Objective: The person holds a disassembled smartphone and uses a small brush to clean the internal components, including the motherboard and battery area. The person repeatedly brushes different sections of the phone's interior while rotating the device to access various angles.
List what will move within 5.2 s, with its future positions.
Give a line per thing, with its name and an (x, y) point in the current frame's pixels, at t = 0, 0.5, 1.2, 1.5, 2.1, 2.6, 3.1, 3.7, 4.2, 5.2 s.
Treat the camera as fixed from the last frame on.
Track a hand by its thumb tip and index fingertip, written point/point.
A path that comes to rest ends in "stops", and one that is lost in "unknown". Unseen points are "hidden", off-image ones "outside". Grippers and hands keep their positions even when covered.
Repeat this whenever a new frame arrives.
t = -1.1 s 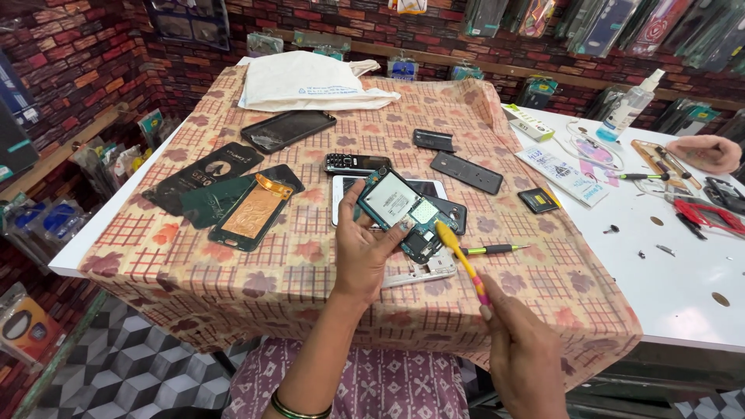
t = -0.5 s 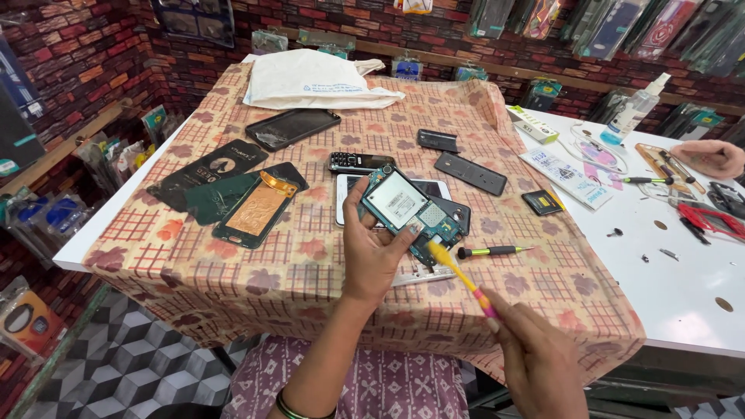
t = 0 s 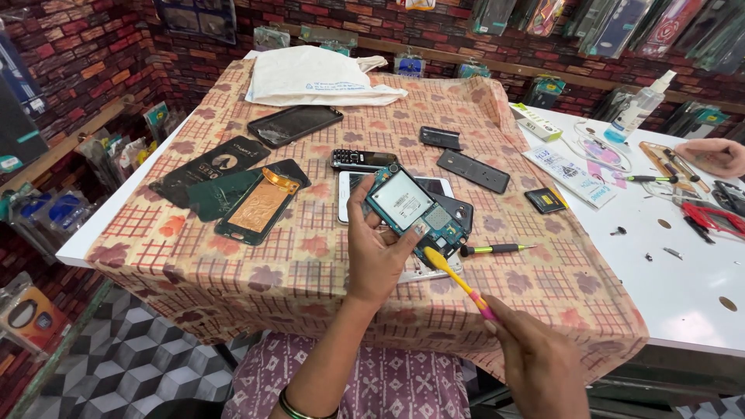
disassembled smartphone with exposed circuit board: (413, 214) (412, 215) (411, 217) (409, 216) (410, 215) (413, 216) (412, 215) (442, 236) (460, 256) (482, 264)
yellow and pink toothbrush: (466, 287) (468, 295) (451, 301) (486, 307) (474, 283) (505, 264) (461, 294) (514, 278) (532, 287) (567, 267)
left hand: (417, 227)/(373, 177) (417, 226)/(371, 178) (414, 227)/(371, 181) (411, 226)/(370, 181) (410, 226)/(367, 179) (411, 227)/(369, 179) (413, 228)/(368, 179) (443, 257)/(408, 193) (459, 284)/(436, 216) (431, 246)/(448, 251)
right hand: (490, 323)/(488, 290) (499, 330)/(490, 297) (483, 332)/(472, 300) (524, 337)/(516, 302) (504, 319)/(501, 292) (527, 309)/(524, 281) (495, 325)/(489, 298) (462, 299)/(468, 291) (468, 292)/(472, 287) (501, 288)/(518, 260)

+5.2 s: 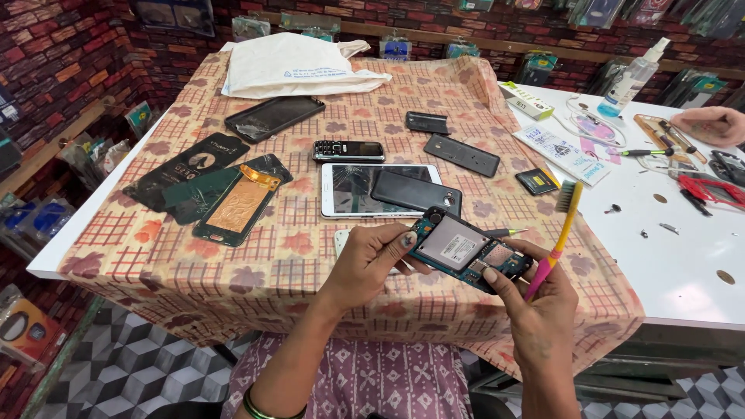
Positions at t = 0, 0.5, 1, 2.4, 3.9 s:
disassembled smartphone with exposed circuit board: (468, 251) (460, 253) (415, 270) (424, 263) (422, 251)
yellow and pink toothbrush: (556, 250) (536, 250) (470, 256) (455, 252) (502, 277)
left hand: (414, 236)/(432, 240) (395, 255)/(412, 218) (365, 277)/(371, 246) (414, 296)/(405, 251) (432, 273)/(404, 242)
right hand: (489, 275)/(506, 245) (480, 267)/(510, 241) (447, 277)/(466, 247) (440, 268)/(457, 238) (534, 311)/(526, 287)

